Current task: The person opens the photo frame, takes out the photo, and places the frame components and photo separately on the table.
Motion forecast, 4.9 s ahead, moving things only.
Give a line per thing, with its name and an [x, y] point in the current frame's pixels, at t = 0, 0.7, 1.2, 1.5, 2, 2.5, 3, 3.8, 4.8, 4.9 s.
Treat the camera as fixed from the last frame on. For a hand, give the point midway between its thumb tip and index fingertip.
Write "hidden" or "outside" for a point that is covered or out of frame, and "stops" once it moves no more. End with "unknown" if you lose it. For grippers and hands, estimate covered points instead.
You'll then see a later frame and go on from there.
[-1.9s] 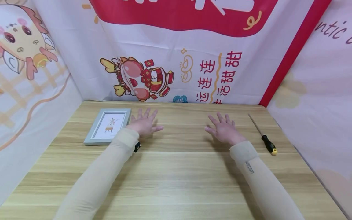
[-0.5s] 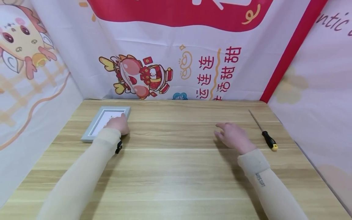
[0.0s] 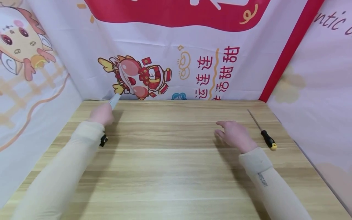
white photo frame: [112, 103] [142, 106] [170, 118] [179, 123] [184, 129] [184, 132] [184, 134] [185, 139] stops
black and yellow screwdriver: [262, 131] [262, 131] [262, 131] [262, 131] [262, 131] [262, 131] [262, 131] [262, 131] [252, 127] [251, 127]
left hand: [108, 117] [130, 104] [156, 117] [165, 123] [170, 127] [170, 130] [170, 133] [169, 144] stops
right hand: [213, 127] [214, 122] [217, 123] [217, 124] [219, 125] [224, 126] [240, 125] [252, 127] [260, 137] [260, 137]

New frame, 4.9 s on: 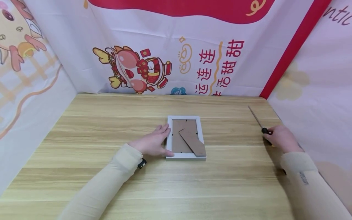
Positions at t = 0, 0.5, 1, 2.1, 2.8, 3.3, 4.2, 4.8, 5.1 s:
black and yellow screwdriver: [262, 129] [262, 126] [253, 118] [208, 124] [206, 127] [204, 124] [185, 118] [175, 118] [172, 120]
right hand: [261, 135] [263, 131] [255, 122] [211, 132] [207, 135] [206, 136] [201, 135] [193, 130] [188, 128]

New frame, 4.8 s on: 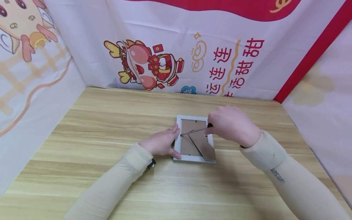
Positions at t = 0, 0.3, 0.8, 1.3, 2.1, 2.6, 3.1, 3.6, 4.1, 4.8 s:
black and yellow screwdriver: [207, 127] [200, 127] [189, 129] [207, 127] [194, 128] [186, 128] [183, 128] hidden hidden [183, 125]
right hand: [205, 133] [201, 130] [191, 126] [207, 133] [199, 129] [190, 122] [185, 120] [181, 117] [183, 117] [186, 117]

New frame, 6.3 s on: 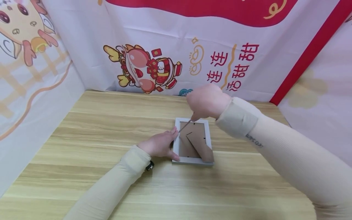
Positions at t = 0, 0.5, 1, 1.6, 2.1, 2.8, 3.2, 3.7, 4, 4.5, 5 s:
black and yellow screwdriver: [191, 120] [212, 107] [233, 111] [247, 118] [252, 120] [258, 123] [260, 129] [261, 132] [259, 136] stops
right hand: [194, 118] [209, 114] [226, 115] [240, 120] [246, 121] [253, 125] [256, 129] [256, 134] [254, 139] stops

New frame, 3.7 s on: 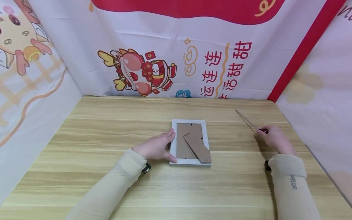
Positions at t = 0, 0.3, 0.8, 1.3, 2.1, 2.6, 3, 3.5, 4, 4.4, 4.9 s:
right hand: [253, 132] [252, 138] [252, 138] [252, 135] [248, 129] [228, 129] [209, 122] [200, 125] [201, 129] [207, 134] [211, 148]

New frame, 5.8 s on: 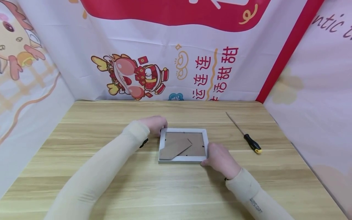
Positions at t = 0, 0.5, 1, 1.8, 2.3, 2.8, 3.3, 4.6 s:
black and yellow screwdriver: [245, 135] [245, 135] [245, 135] [245, 135] [245, 135] [247, 122] [223, 125] [203, 137]
left hand: [161, 134] [159, 125] [162, 137] [165, 149] stops
right hand: [202, 160] [207, 148] [233, 125] [243, 136] [244, 138] [246, 126] [223, 127] [202, 139]

